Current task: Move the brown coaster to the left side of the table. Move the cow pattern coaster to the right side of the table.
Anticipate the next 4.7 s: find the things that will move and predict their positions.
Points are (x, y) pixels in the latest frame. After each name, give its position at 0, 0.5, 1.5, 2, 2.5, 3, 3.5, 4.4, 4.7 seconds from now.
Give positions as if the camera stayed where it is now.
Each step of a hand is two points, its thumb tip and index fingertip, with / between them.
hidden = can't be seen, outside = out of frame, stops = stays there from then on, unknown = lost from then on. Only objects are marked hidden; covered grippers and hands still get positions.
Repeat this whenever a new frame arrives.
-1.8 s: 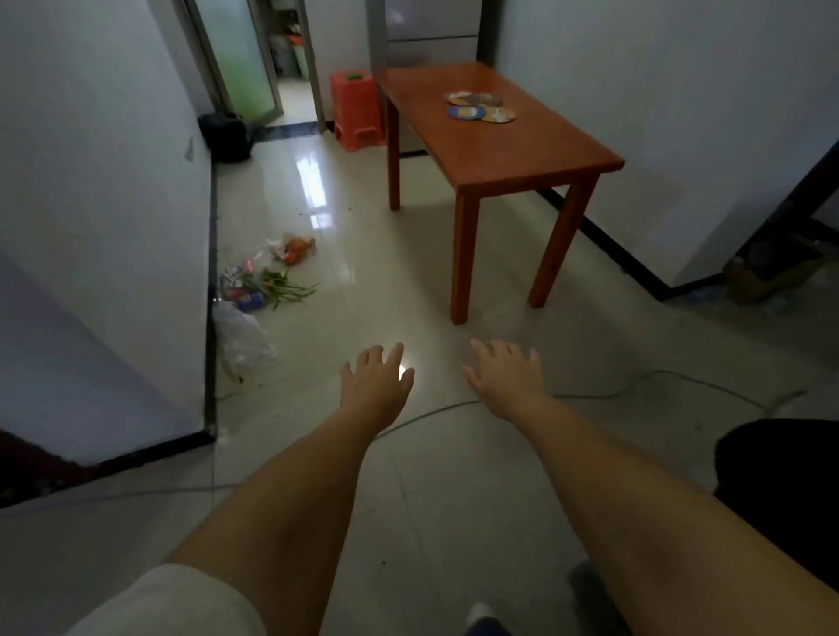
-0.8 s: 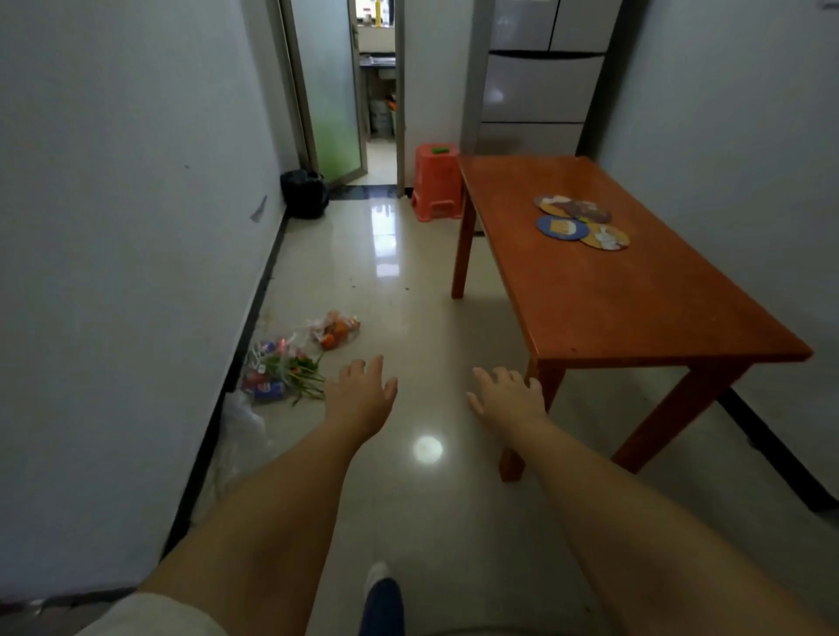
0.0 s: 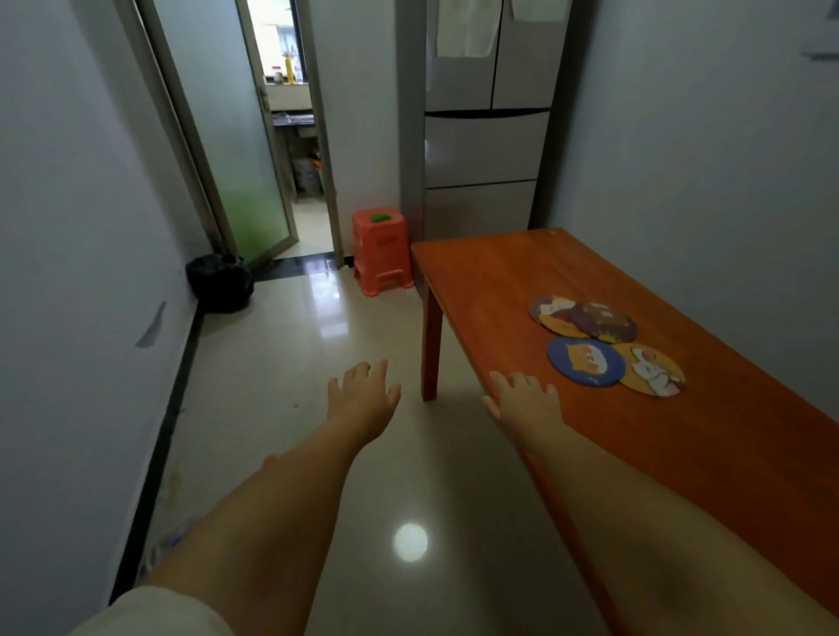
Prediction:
brown bear coaster with sun: (604, 323) (604, 323) (602, 321) (603, 316) (516, 274) (476, 276) stops
left hand: (395, 384)/(380, 361) (461, 288)/(456, 277) (572, 302)/(570, 301) (577, 304)/(576, 295) (500, 266)/(496, 260) (469, 263)/(464, 267) (490, 266)/(491, 265) (551, 307)/(547, 311) (546, 309)/(544, 300)
right hand: (485, 395)/(494, 375) (511, 312)/(523, 303) (629, 334)/(651, 337) (635, 327)/(634, 331) (542, 282)/(544, 281) (496, 286)/(494, 281) (517, 292)/(528, 299) (601, 333)/(593, 337) (598, 332)/(595, 337)

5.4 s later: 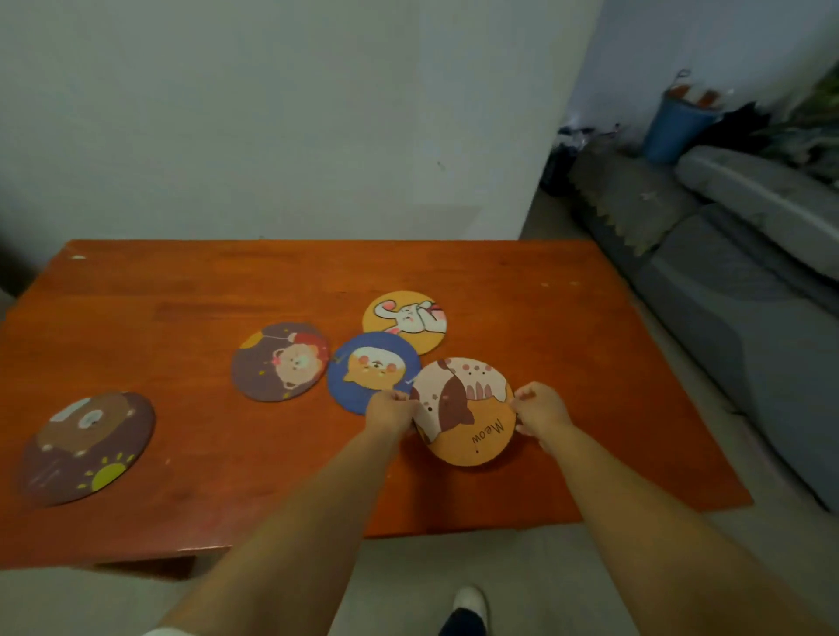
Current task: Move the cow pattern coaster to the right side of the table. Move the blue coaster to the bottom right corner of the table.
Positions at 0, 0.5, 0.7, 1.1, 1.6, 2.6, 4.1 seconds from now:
orange cow-pattern Meow coaster: (463, 410) (519, 429) (518, 429) stops
blue dog coaster: (374, 372) (374, 372) (374, 372) (374, 372) (375, 373) (688, 423) (613, 321)
left hand: (411, 407)/(402, 407) (467, 424)/(471, 432) (471, 421)/(459, 423) (378, 382)/(371, 391) (331, 371)/(333, 384) (620, 404)/(634, 406) (600, 355)/(617, 347)
right hand: (515, 399)/(514, 398) (562, 418)/(574, 425) (559, 418)/(574, 424) (480, 362)/(487, 372) (418, 365)/(423, 368) (732, 423)/(752, 432) (605, 293)/(611, 288)

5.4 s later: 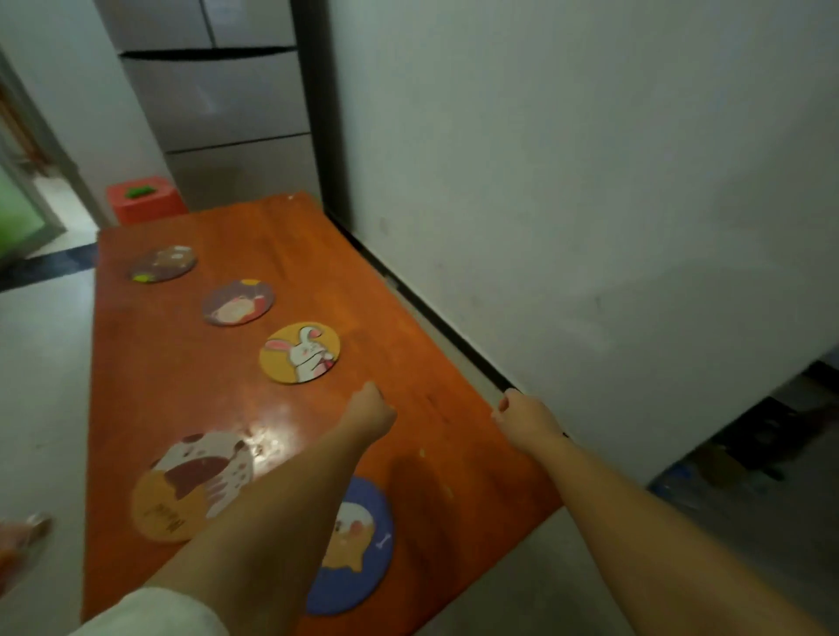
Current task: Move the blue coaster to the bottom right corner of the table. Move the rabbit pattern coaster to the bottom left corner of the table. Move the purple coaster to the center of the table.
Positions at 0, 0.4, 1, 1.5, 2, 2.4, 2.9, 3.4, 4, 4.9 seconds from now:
yellow rabbit coaster: (300, 353) (300, 353) (300, 353) (300, 353) (300, 353) (300, 353) (304, 350) (381, 376) (392, 381) (392, 381)
left hand: (387, 408)/(380, 404) (531, 381)/(519, 376) (531, 312)/(517, 311) (452, 270)/(451, 270) (353, 348)/(344, 357) (302, 385)/(313, 390) (308, 384)/(314, 364) (388, 410)/(394, 397) (384, 410)/(370, 434) (238, 327)/(241, 337)
right hand: (495, 409)/(502, 412) (625, 378)/(629, 385) (597, 293)/(598, 298) (506, 236)/(506, 240) (372, 280)/(369, 284) (303, 312)/(305, 315) (284, 336)/(284, 330) (352, 364)/(355, 350) (339, 349)/(322, 350) (227, 287)/(239, 273)

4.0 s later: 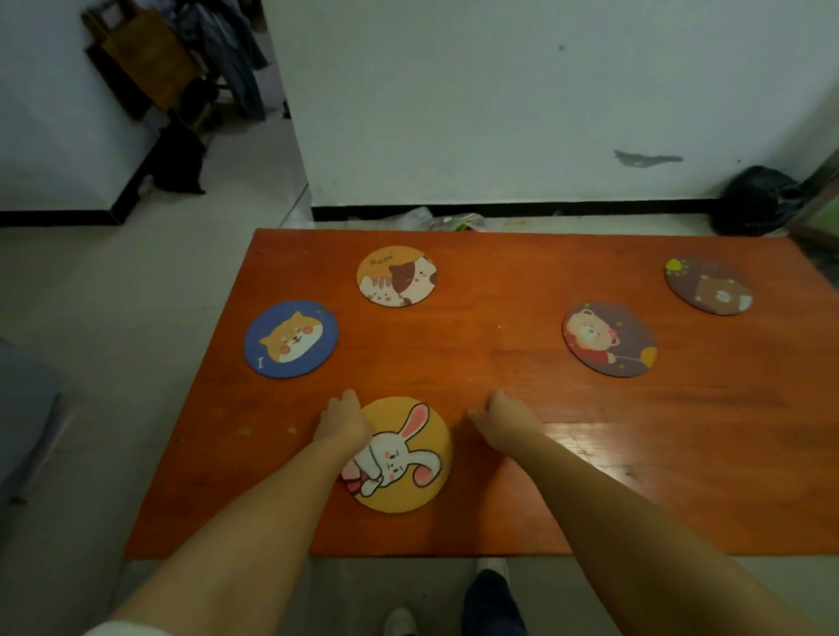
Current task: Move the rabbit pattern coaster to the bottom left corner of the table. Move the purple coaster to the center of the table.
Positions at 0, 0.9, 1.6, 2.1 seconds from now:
purple coaster with pink bear: (610, 338) (608, 341) (710, 365) (816, 442)
left hand: (361, 422)/(352, 401) (562, 332)/(554, 337) (657, 344)/(671, 348) (747, 425)/(772, 434)
right hand: (470, 409)/(491, 402) (648, 337)/(666, 346) (735, 360)/(765, 360) (836, 428)/outside

